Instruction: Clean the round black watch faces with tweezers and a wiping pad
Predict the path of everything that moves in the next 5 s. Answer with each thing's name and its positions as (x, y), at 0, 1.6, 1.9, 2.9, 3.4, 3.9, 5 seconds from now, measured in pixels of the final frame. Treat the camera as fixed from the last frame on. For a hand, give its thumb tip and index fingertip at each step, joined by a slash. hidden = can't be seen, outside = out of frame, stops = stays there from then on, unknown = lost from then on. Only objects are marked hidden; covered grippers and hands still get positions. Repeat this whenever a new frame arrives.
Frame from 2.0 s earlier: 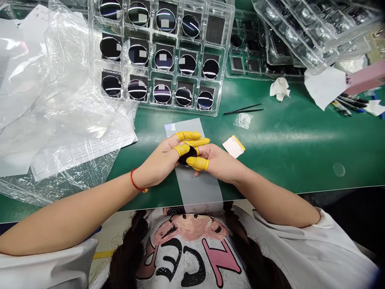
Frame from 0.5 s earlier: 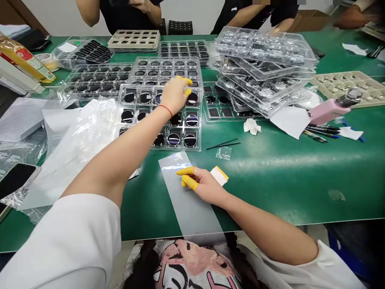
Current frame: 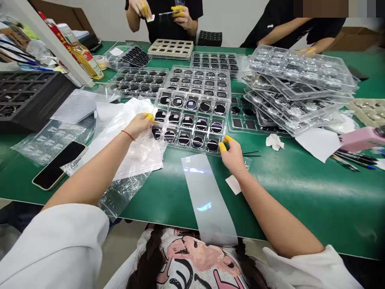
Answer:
clear tray of black watch faces: (190, 120) (133, 78) (136, 74) (136, 85) stops
clear tray of silver-backed watches: (301, 67) (301, 67) (301, 67) (308, 65) (212, 103) (206, 116) (207, 121)
round black watch with silver back: hidden hidden hidden hidden (241, 128) (238, 134) (224, 151)
round black watch with silver back: hidden hidden hidden hidden (177, 117) (179, 133) (184, 140)
left hand: (155, 116)/(155, 119) (147, 73)/(148, 78) (165, 77)/(164, 79) (256, 69)/(257, 65) (176, 125)/(178, 109) (177, 140)/(174, 119) (198, 171)/(200, 151)
right hand: (222, 145)/(221, 141) (219, 144)/(215, 142) (220, 145)/(215, 146) (240, 147)/(235, 147) (254, 137)/(246, 132) (234, 139)/(233, 132) (226, 154)/(224, 143)

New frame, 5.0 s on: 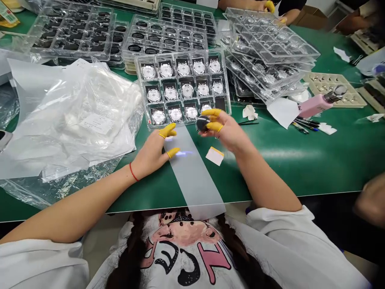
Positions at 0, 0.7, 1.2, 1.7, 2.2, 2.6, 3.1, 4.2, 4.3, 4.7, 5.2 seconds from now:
round black watch with silver back: (203, 124) (180, 145) (176, 150) (183, 151) (180, 152) (183, 155) (171, 149) (193, 168) stops
crumpled white wiping cloth: (250, 112) (250, 112) (235, 119) (212, 128) (176, 158) (214, 122) (231, 129) stops
black tweezers: (248, 123) (248, 123) (248, 123) (248, 123) (248, 123) (248, 123) (247, 120) (207, 133) stops
long translucent film sheet: (192, 173) (192, 173) (192, 173) (192, 173) (192, 173) (192, 173) (192, 173) (181, 169) (171, 171) stops
left hand: (177, 149)/(177, 126) (183, 159)/(177, 146) (183, 161)/(181, 140) (188, 162)/(183, 145) (184, 161)/(182, 144) (190, 166)/(184, 147) (174, 157)/(175, 142) (190, 173)/(198, 164) stops
right hand: (206, 126)/(203, 114) (204, 135)/(202, 132) (227, 114)/(224, 118) (215, 130)/(212, 124) (183, 159)/(176, 158) (215, 126)/(213, 121) (255, 126)/(255, 125) (188, 135)/(190, 133) (185, 136)/(188, 134) stops

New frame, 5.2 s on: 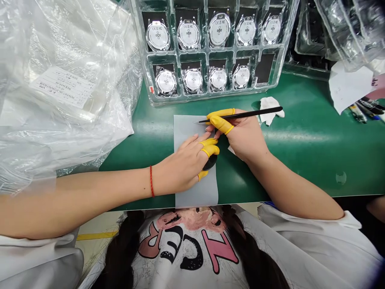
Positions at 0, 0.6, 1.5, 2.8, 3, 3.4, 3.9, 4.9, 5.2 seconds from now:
round black watch with silver back: (210, 161) (193, 142) (196, 147) (196, 147) (196, 147) (196, 147) (178, 137) (157, 137) (157, 137)
round black watch with silver back: (165, 82) (165, 82) (165, 82) (165, 82) (165, 82) (165, 82) (165, 82) (161, 66) (182, 118)
black tweezers: (242, 115) (313, 163) (285, 138) (278, 135) (279, 136) (280, 135) (307, 122) (253, 132) (248, 126)
left hand: (204, 168)/(214, 156) (197, 155)/(199, 131) (198, 163)/(203, 137) (198, 163)/(203, 135) (198, 162)/(205, 135) (198, 162)/(204, 135) (179, 151)/(184, 129) (145, 69)/(153, 78) (172, 93)/(174, 88)
right hand: (208, 117)/(210, 118) (270, 163)/(262, 162) (246, 138)/(238, 140) (240, 134)/(230, 139) (240, 134)/(232, 138) (238, 134)/(229, 138) (272, 111)/(244, 117) (220, 126)/(212, 129) (219, 121)/(211, 123)

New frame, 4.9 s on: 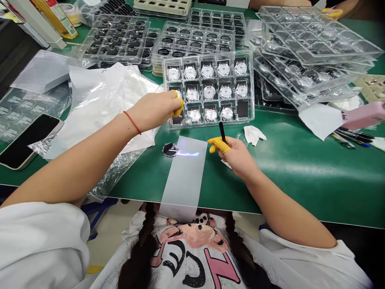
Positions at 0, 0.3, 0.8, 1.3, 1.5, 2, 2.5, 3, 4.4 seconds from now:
round black watch with silver back: (177, 109) (188, 138) (189, 142) (203, 150) (202, 148) (200, 157) (195, 144) (207, 149) (197, 148)
crumpled white wiping cloth: (254, 135) (254, 135) (254, 135) (254, 135) (254, 135) (254, 135) (254, 135) (254, 135) (201, 158)
black tweezers: (224, 140) (224, 139) (222, 143) (218, 142) (220, 140) (213, 152) (233, 126) (220, 137) (208, 174)
left hand: (168, 111)/(172, 115) (182, 122)/(183, 120) (185, 142)/(190, 136) (196, 150)/(200, 153) (194, 154)/(200, 138) (205, 170)/(211, 151) (200, 156)/(199, 136) (198, 153)/(203, 136) (201, 161)/(202, 141)
right hand: (211, 141)/(208, 145) (212, 139)/(207, 141) (209, 140)/(207, 143) (202, 150)/(204, 149) (203, 148)/(207, 146) (202, 154)/(199, 154) (224, 134)/(232, 119) (204, 146)/(208, 146) (210, 158)/(199, 159)

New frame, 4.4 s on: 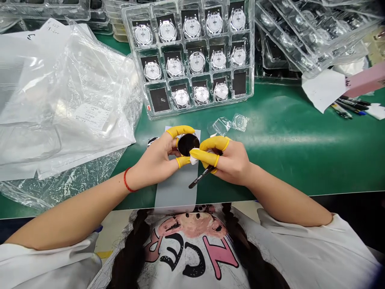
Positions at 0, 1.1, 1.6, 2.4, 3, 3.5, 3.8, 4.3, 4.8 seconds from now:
round black watch with silver back: (188, 145) (190, 148) (190, 151) (189, 148) (190, 149) (183, 139) (191, 155) (189, 147) (186, 142)
crumpled white wiping cloth: (194, 156) (194, 154) (198, 147) (199, 145) (195, 151) (198, 146) (190, 152) (194, 152) (214, 127)
black tweezers: (205, 173) (205, 174) (205, 165) (206, 163) (203, 171) (208, 167) (199, 171) (202, 171) (219, 145)
left hand: (195, 159)/(194, 134) (197, 160)/(195, 138) (196, 164)/(197, 144) (196, 161)/(196, 138) (197, 162)/(195, 139) (192, 152)/(186, 129) (196, 165)/(199, 148) (196, 159)/(194, 137) (188, 152)/(187, 131)
right hand: (205, 155)/(192, 156) (203, 153)/(189, 151) (208, 149)/(193, 146) (210, 147)/(197, 145) (207, 150)/(193, 150) (209, 147)/(197, 145) (200, 153)/(189, 150) (204, 153)/(192, 152) unknown

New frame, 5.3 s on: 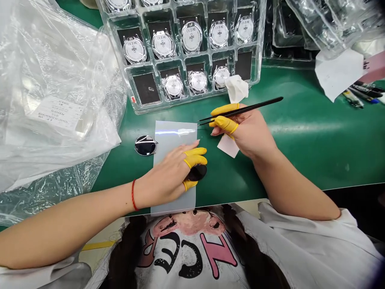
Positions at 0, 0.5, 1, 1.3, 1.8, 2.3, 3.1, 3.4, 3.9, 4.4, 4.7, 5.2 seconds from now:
round black watch with silver back: (197, 171) (183, 153) (183, 153) (183, 154) (184, 155) (184, 156) (185, 156) (184, 156) (189, 145) stops
black tweezers: (241, 110) (234, 110) (232, 110) (231, 110) (229, 109) (257, 117) (229, 108) (236, 107) (296, 141) (268, 126) stops
left hand: (194, 175)/(202, 163) (175, 159)/(184, 148) (173, 159)/(186, 148) (174, 159)/(185, 148) (174, 158)/(183, 148) (174, 158)/(189, 148) (172, 156)/(191, 149) (173, 157)/(190, 151) (188, 155)/(193, 135) stops
right hand: (213, 117)/(212, 115) (203, 116)/(207, 119) (200, 114)/(205, 121) (199, 114)/(204, 120) (198, 114)/(203, 120) (213, 126)/(215, 125) (196, 116)/(203, 120) (204, 118)/(210, 125) (253, 147)/(244, 148) (235, 132)/(233, 148) (233, 130)/(227, 142) (233, 129)/(229, 142)

